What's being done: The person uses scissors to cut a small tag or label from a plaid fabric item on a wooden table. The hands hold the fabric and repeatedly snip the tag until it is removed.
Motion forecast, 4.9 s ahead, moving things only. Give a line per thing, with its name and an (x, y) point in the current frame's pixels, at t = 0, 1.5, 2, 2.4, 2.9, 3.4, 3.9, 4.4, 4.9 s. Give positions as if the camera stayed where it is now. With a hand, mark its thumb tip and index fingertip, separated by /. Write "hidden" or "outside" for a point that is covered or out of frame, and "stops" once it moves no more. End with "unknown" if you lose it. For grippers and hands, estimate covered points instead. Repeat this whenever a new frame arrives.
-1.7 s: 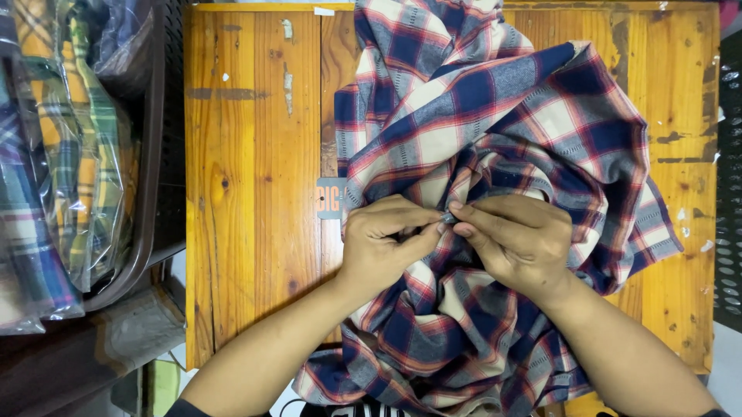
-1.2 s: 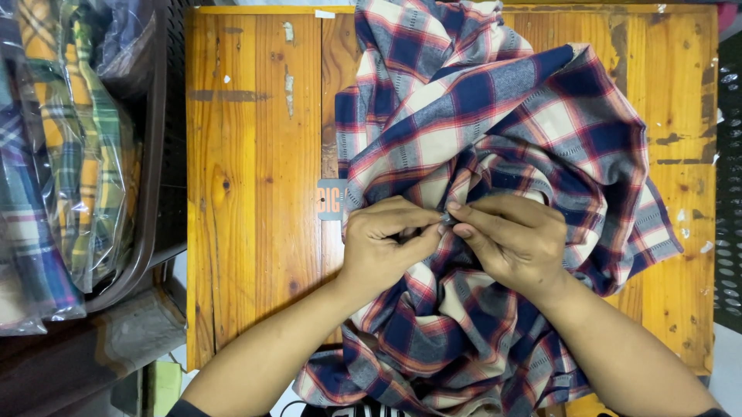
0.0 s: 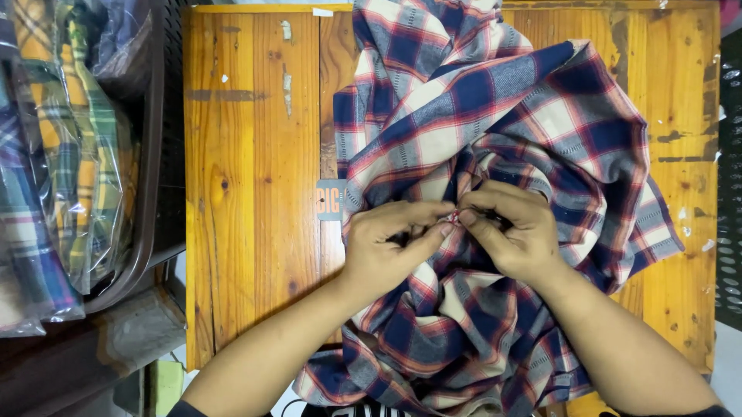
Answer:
navy, red and cream plaid shirt: (481, 198) (480, 198) (480, 198) (482, 198) (481, 199) (490, 207) (492, 228) (481, 232) (477, 237)
small black thread scissors: hidden hidden hidden hidden hidden (612, 173) (564, 190) (520, 206) hidden
left hand: (450, 225)/(452, 207) (447, 228)/(452, 231) (449, 230)/(451, 233) (450, 228)/(452, 231) (450, 233)/(449, 228) (453, 243)/(457, 234) (459, 240)/(465, 233) (464, 269)/(458, 238) (448, 259)/(451, 240)
right hand: (459, 209)/(453, 209) (481, 217)/(489, 235) (474, 209)/(489, 235) (477, 204)/(489, 239) (544, 251)/(473, 207) (587, 151)/(595, 173) (508, 206)/(537, 159) (492, 182)/(487, 208) (626, 209)/(532, 204)

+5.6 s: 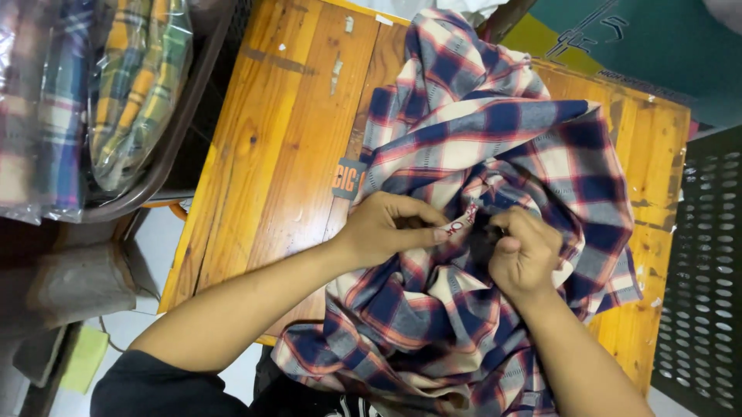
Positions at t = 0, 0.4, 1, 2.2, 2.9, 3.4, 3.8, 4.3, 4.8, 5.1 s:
left hand: (444, 239)/(449, 226) (445, 235)/(450, 226) (445, 240)/(451, 229) (440, 237)/(444, 228) (448, 251)/(452, 239) (449, 253)/(452, 238) (450, 253)/(452, 240) (447, 251)/(452, 239) stops
right hand: (514, 244)/(487, 231) (497, 226)/(495, 235) (476, 212)/(490, 225) (488, 249)/(496, 220) (466, 246)/(467, 225) (468, 248)/(468, 234) (464, 244)/(466, 231) stops

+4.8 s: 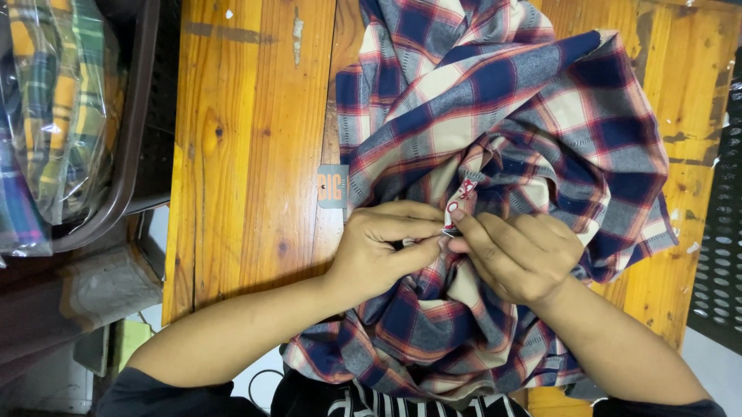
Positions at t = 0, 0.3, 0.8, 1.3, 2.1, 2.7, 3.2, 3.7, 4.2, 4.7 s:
navy, red and cream plaid shirt: (480, 185) (482, 186) (482, 186) (482, 191) (492, 197) stops
small black thread scissors: hidden hidden hidden (516, 299) (471, 321) (472, 317) (470, 317) (479, 314) (487, 314) (494, 318)
left hand: (445, 242)/(450, 229) (443, 240)/(451, 226) (435, 239)/(445, 230) (454, 254)/(463, 244) (461, 273)/(467, 268) (466, 274)/(471, 271) (466, 273)/(470, 272) (465, 273)/(470, 271) (464, 276)/(465, 275) (461, 270)/(463, 271)
right hand: (458, 238)/(460, 221) (458, 235)/(460, 216) (508, 231)/(488, 200) (532, 269)/(498, 296) (488, 288)/(456, 316) (485, 289)/(457, 314) (484, 286)/(459, 314) (484, 284)/(471, 319) (484, 284)/(483, 325) (489, 290)/(493, 327)

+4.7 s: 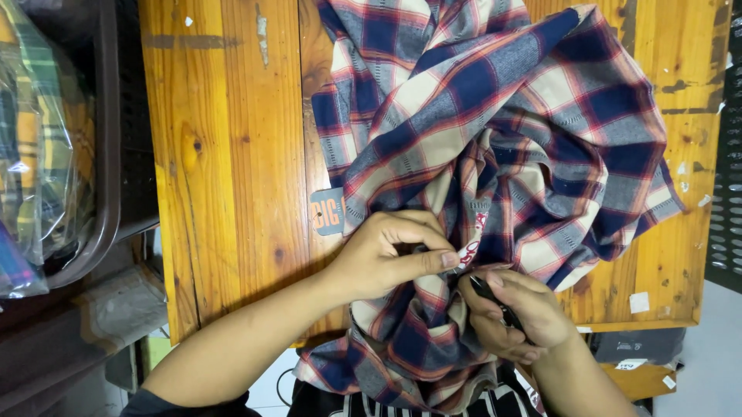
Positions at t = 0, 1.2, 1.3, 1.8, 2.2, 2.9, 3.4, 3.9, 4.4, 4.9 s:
navy, red and cream plaid shirt: (478, 180) (479, 177) (479, 177) (480, 178) (477, 179) (475, 179) (474, 181) (468, 184) (465, 186) (462, 186)
small black thread scissors: (496, 305) (494, 295) (494, 295) (494, 293) (492, 294) (490, 291) stops
right hand: (487, 277)/(497, 314) (487, 266)/(489, 304) (487, 266)/(489, 304) (485, 265)/(491, 305) (475, 266)/(491, 304) stops

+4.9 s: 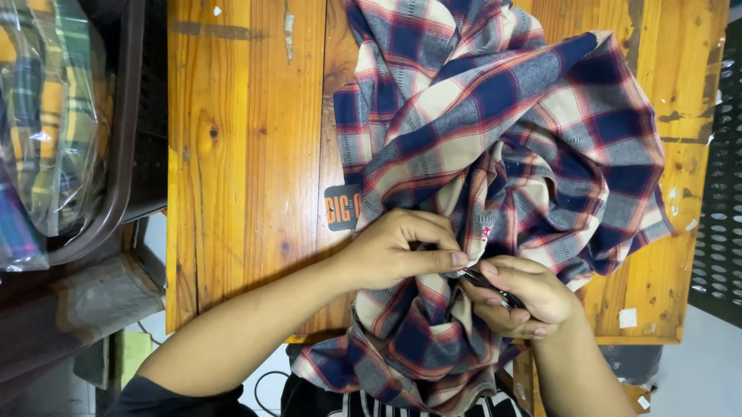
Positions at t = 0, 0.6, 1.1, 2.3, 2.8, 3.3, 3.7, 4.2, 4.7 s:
small black thread scissors: (494, 290) (495, 291) (497, 290) (537, 309) (525, 250) (541, 253) (498, 335) (494, 317) (495, 317)
left hand: (465, 264)/(467, 266) (468, 264)/(461, 272) (468, 259)/(462, 272) (465, 255)/(459, 268) (467, 250)/(465, 265) (474, 287)/(477, 274) (474, 275)/(482, 267) (477, 273)/(481, 265) (479, 277)/(483, 271)
right hand: (480, 265)/(496, 301) (476, 270)/(495, 303) (481, 269)/(500, 302) (535, 295)/(526, 322) (483, 242)/(508, 257) (507, 240)/(520, 253) (509, 304)/(482, 330) (500, 282)/(476, 312) (505, 282)/(478, 314)

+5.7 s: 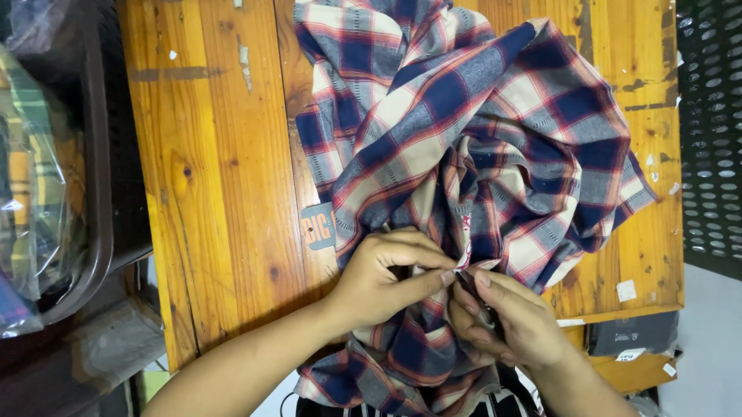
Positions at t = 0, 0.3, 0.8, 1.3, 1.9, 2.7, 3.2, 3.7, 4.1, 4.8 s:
navy, red and cream plaid shirt: (457, 188) (454, 189) (445, 192) (444, 192) (455, 193) (456, 199) (489, 189) (509, 173) (510, 173) (509, 165)
small black thread scissors: (487, 309) (489, 303) (483, 293) (479, 289) (594, 252) hidden hidden (567, 333) (556, 316) (548, 304)
left hand: (453, 274)/(460, 268) (449, 277)/(456, 271) (438, 277)/(443, 279) (434, 278)/(442, 279) (434, 268)/(438, 267) (438, 261)/(439, 253) (493, 265)/(497, 261) (538, 236)/(544, 238) (526, 246)/(534, 260) (524, 241)/(529, 259)
right hand: (477, 271)/(472, 312) (473, 268)/(483, 307) (465, 268)/(475, 305) (461, 270)/(479, 299) (649, 255)/(577, 244) (423, 323)/(497, 287) (576, 278)/(589, 297) (589, 295)/(545, 326) (574, 286)/(539, 321) (564, 273)/(532, 309)

